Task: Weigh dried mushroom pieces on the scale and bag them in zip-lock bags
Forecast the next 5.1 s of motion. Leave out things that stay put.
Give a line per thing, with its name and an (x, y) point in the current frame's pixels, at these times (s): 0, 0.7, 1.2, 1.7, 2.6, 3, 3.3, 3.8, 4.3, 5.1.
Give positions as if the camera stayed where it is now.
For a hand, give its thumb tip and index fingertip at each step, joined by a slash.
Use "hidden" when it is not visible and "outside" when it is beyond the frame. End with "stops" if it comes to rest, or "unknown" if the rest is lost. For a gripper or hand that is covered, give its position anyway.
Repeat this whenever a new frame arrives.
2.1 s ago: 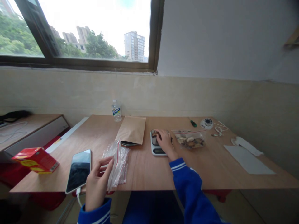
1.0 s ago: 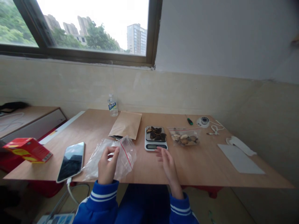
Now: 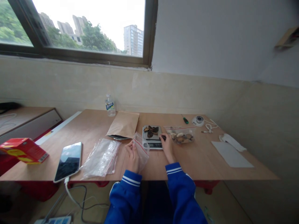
clear zip-lock bag with red seal: (142, 152) (140, 153) (134, 152) (137, 152) (133, 153) (135, 155) (134, 156) (140, 153) (148, 162) (153, 163)
small bunch of dark dried mushroom pieces: (163, 138) (143, 143) hidden hidden hidden hidden hidden hidden hidden hidden
handful of dark dried mushroom pieces: (151, 132) (151, 132) (152, 131) (152, 132) (134, 155) hidden hidden hidden hidden hidden
small bunch of brown dried mushroom pieces: (146, 129) (146, 129) (146, 129) (146, 129) (150, 131) (144, 136) (135, 149) hidden hidden hidden
left hand: (133, 144)/(134, 143) (130, 146)/(131, 146) (124, 146)/(125, 147) (128, 146)/(129, 147) (123, 148)/(123, 148) (124, 148)/(124, 148) (120, 150)/(120, 146) (124, 149)/(123, 144) (135, 152)/(134, 152) (136, 152)/(137, 152)
right hand: (162, 135)/(161, 135) (143, 141)/(140, 136) (151, 133)/(152, 128) (150, 133)/(150, 130) (150, 132)/(150, 130) (143, 138)/(141, 133) (143, 144)/(140, 137) (151, 150)/(146, 145) (165, 152)/(158, 152) (172, 152)/(167, 152)

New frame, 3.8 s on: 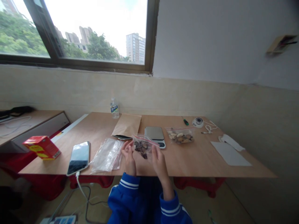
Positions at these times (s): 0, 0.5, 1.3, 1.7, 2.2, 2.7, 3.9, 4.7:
clear zip-lock bag with red seal: (143, 149) (150, 157) (155, 159) (154, 157) (154, 159) (153, 158) (150, 159) (150, 160)
left hand: (128, 146)/(127, 142) (138, 147)/(138, 149) (139, 149)/(140, 150) (139, 148)/(142, 147) (142, 151)/(141, 150) (140, 149)/(139, 149) (138, 152)/(138, 151) (139, 152)/(138, 152)
right hand: (153, 146)/(148, 143) (165, 148)/(159, 149) (172, 149)/(167, 149) (170, 148)/(168, 148) (170, 150)/(167, 150) (169, 150)/(167, 150) (162, 152)/(161, 152) (163, 152)/(161, 153)

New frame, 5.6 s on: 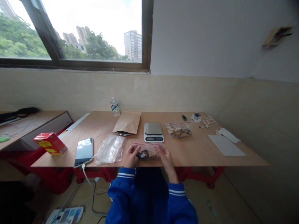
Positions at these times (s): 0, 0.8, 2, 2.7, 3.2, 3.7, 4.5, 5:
left hand: (141, 147)/(140, 147) (142, 148)/(142, 148) (146, 149)/(145, 150) (147, 149)/(146, 151) (145, 150)/(143, 151) (144, 149)/(143, 149) stops

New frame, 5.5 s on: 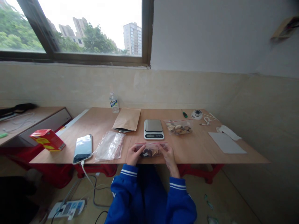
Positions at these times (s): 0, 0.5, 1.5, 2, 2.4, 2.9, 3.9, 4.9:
clear zip-lock bag with red seal: (151, 150) (151, 151) (152, 152) (150, 152) (148, 153) (149, 152) (180, 134) (177, 130)
left hand: (145, 146)/(145, 145) (145, 145)/(144, 145) (148, 147)/(146, 147) (149, 149)/(149, 147) (149, 149)/(149, 147) (143, 147)/(144, 146) (133, 144)/(134, 141) (126, 128)/(127, 126)
right hand: (158, 145)/(157, 144) (159, 145)/(158, 144) (158, 147)/(158, 147) (151, 148)/(151, 148) (154, 146)/(150, 149) (157, 146)/(153, 149) (187, 126)/(189, 121) (140, 139)/(134, 132)

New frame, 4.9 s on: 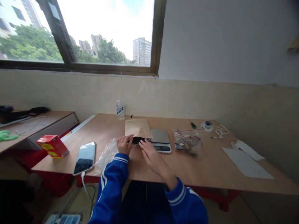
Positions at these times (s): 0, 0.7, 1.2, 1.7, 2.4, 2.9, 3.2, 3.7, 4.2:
pair of tan and dark dried mushroom pieces: hidden hidden hidden hidden (142, 147) (157, 142) (159, 134) stops
left hand: (132, 137)/(133, 135) (131, 138)/(131, 138) (132, 139)/(131, 139) (134, 141)/(134, 141) (134, 140)/(133, 139) stops

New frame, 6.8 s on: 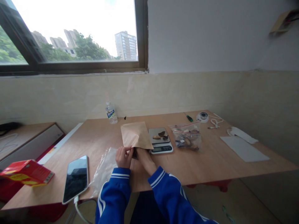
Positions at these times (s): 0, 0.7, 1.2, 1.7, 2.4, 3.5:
small bunch of tan dried mushroom pieces: hidden (137, 151) (143, 151) (158, 134) (154, 134) (154, 134)
pale tan dried mushroom piece: hidden hidden hidden (151, 162) (149, 161) (160, 149)
left hand: (131, 148)/(131, 148) (131, 147)/(130, 147) (130, 147)/(129, 146) (130, 146)/(129, 146) (126, 146)/(125, 145) (128, 146)/(127, 146)

